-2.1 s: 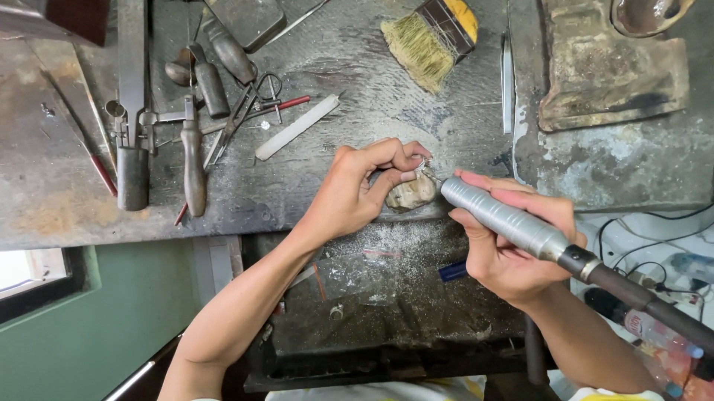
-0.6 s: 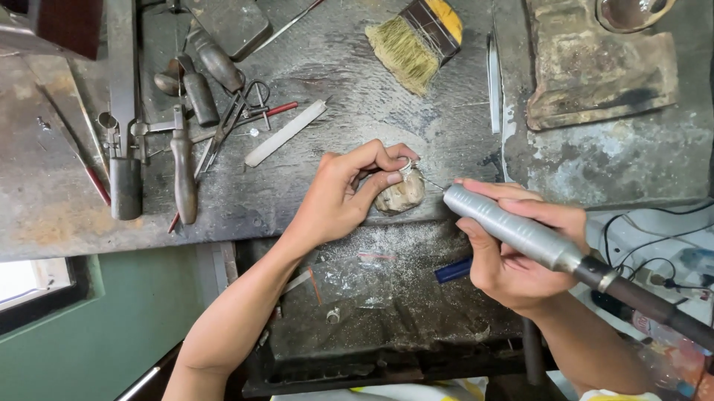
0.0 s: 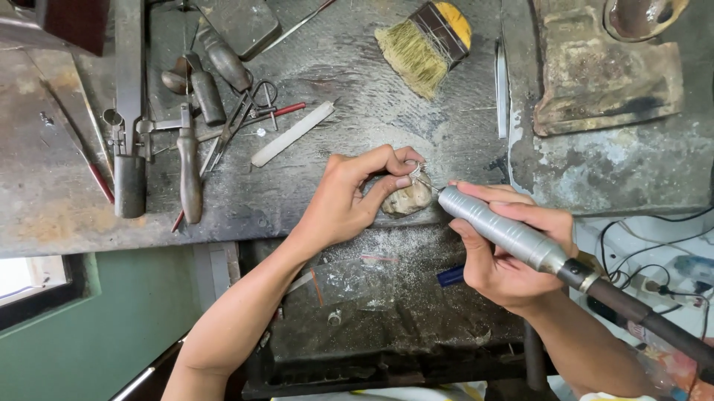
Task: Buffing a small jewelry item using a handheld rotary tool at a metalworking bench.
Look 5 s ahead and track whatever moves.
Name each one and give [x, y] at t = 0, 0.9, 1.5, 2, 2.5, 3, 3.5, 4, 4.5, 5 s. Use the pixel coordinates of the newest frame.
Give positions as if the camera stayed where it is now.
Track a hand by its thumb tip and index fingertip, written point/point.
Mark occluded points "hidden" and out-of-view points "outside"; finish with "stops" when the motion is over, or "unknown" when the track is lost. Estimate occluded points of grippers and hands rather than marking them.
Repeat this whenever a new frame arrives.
silver rotary tool handpiece: [508, 233] [504, 232] [505, 227] [508, 223] [542, 227] [547, 229] [540, 227] [542, 225] [537, 215] [532, 211]
small silver ring: [415, 170] [413, 170] [413, 170] [415, 169] [414, 169] [399, 156] [396, 152] [393, 151] [393, 154] [391, 159]
left hand: [404, 177]/[399, 180] [402, 176]/[397, 184] [404, 177]/[397, 184] [407, 176]/[395, 185] [410, 176]/[413, 159] [396, 167]/[397, 138] [387, 155]/[397, 137] [382, 151]/[397, 136] [393, 170]/[385, 130] [393, 175]/[378, 124]
right hand: [456, 217]/[504, 208] [447, 209]/[492, 203] [448, 206]/[491, 197] [446, 209]/[485, 190] [483, 212]/[531, 200] [493, 218]/[540, 203] [487, 217]/[533, 202] [491, 215]/[536, 200] [491, 204]/[536, 193] [487, 203]/[533, 192]

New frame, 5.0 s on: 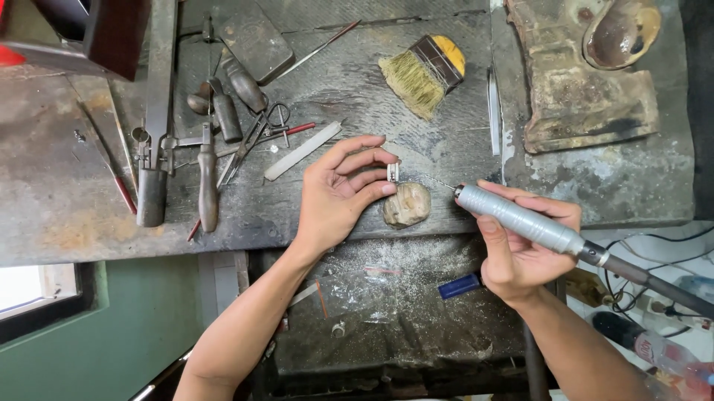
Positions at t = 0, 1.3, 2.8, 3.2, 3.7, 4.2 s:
silver rotary tool handpiece: [522, 221] [517, 221] [537, 216] [539, 217] [534, 222] [526, 229]
small silver ring: [393, 173] [370, 178] [356, 178] [366, 175] [413, 184] [413, 183]
left hand: [394, 188]/[381, 142] [372, 187]/[376, 165] [302, 158]/[298, 123] [365, 181]/[371, 161] [406, 190]/[414, 180] [404, 192]/[408, 189]
right hand: [481, 213]/[523, 203] [483, 214]/[518, 200] [505, 213]/[552, 204] [504, 217]/[554, 206] [509, 221]/[549, 214] [495, 222]/[535, 217]

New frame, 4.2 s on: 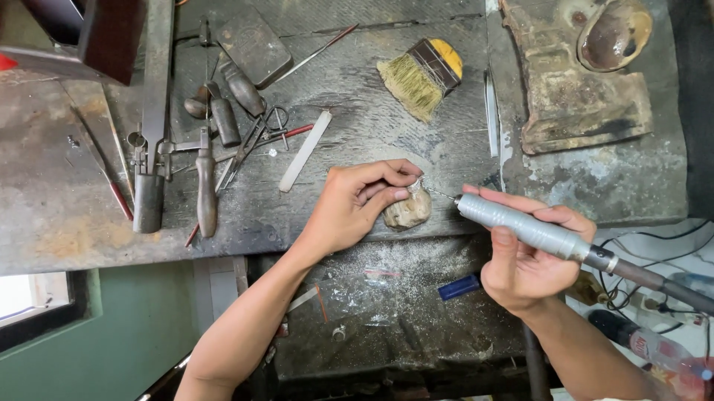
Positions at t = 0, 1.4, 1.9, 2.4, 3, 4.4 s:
silver rotary tool handpiece: [528, 229] [514, 228] [513, 229] stops
right hand: [497, 223]/[537, 218] [481, 222]/[527, 223] [479, 223]/[523, 223] stops

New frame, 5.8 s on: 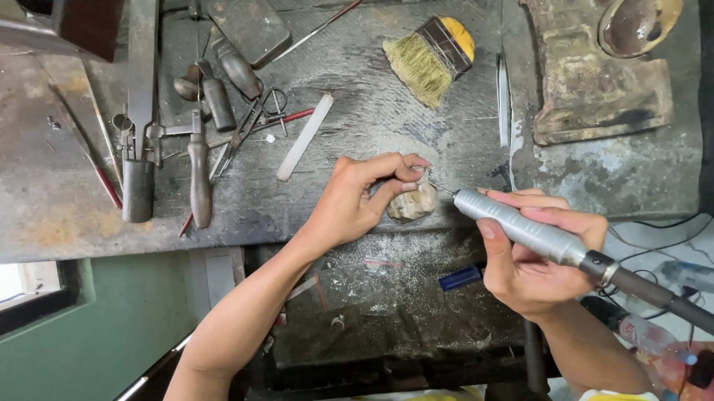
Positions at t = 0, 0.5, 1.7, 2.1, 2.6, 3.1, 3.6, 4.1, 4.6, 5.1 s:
silver rotary tool handpiece: [527, 231] [522, 229] [518, 230] [518, 230] [520, 231] [519, 232] [517, 232] [517, 233] [542, 239] [525, 240]
left hand: [407, 180]/[410, 187] [410, 182]/[412, 187] [407, 182]/[408, 189] [406, 184]/[404, 190] [407, 182]/[403, 190] [408, 183]/[402, 191] [408, 183]/[403, 191] [410, 185]/[403, 193] [410, 184]/[403, 186] [415, 183]/[425, 170]
right hand: [482, 219]/[534, 217] [478, 219]/[530, 216] [475, 218]/[524, 216] [470, 217]/[516, 213] [472, 219]/[525, 213] [468, 219]/[524, 213] [467, 218]/[521, 215] [466, 216]/[523, 213] [502, 230]/[562, 228] [488, 234]/[542, 239]

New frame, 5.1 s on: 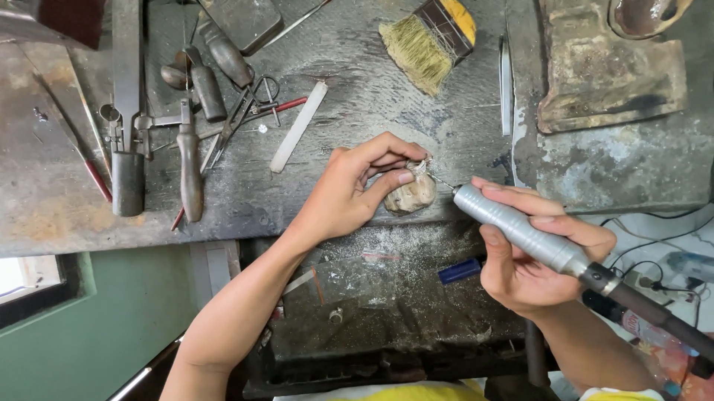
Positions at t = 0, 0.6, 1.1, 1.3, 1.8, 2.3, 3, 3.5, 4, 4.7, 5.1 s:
silver rotary tool handpiece: [527, 233] [510, 234] [506, 229] [504, 230] [507, 228] [536, 233] [514, 234] [526, 233] [525, 233] stops
left hand: [412, 173]/[423, 160] [412, 176]/[401, 181] [406, 174]/[402, 180] [409, 177]/[400, 181] [409, 177]/[400, 181] [408, 174]/[399, 176] [409, 173]/[421, 157] [406, 176]/[413, 140] [407, 177]/[410, 144] [405, 176]/[412, 148] [406, 171]/[419, 168]
right hand: [487, 226]/[544, 232] [470, 222]/[523, 224] [457, 212]/[518, 215] [455, 213]/[515, 218] [456, 210]/[517, 216] [488, 217]/[555, 221] [468, 221]/[527, 222] [477, 216]/[542, 223] [474, 218]/[542, 224] [477, 219]/[540, 226] [479, 217]/[540, 218]

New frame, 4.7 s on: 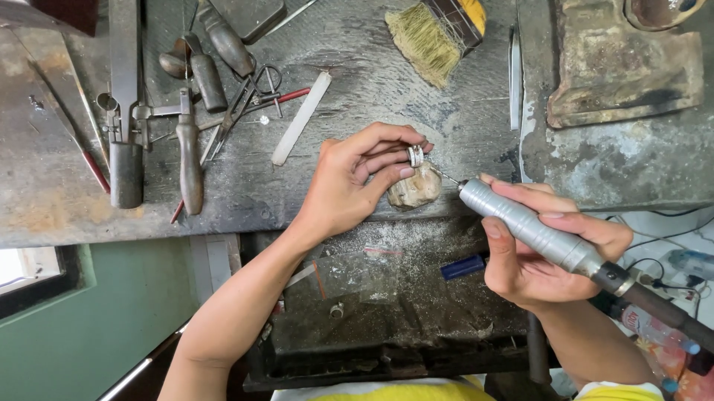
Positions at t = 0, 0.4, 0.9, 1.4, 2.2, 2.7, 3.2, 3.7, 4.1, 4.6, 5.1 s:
silver rotary tool handpiece: [535, 231] [535, 226] [531, 221] [513, 220] [520, 215] [520, 217] [523, 218] [570, 244] [580, 224] [543, 215] [535, 208]
left hand: [411, 170]/[419, 142] [413, 166]/[426, 162] [414, 166]/[411, 172] [408, 168]/[411, 171] [407, 167]/[405, 172] [408, 168]/[405, 173] [406, 167]/[403, 170] [415, 165]/[413, 166] [415, 164]/[417, 161] [417, 170]/[418, 172] [410, 170]/[413, 174]
right hand: [487, 216]/[553, 223] [488, 214]/[553, 215] [481, 209]/[544, 209] [456, 203]/[522, 200] [461, 198]/[521, 192] [461, 201]/[523, 197] [462, 201]/[523, 200] [510, 217]/[581, 221] [545, 216]/[602, 220] [494, 203]/[546, 198] [485, 193]/[533, 184]

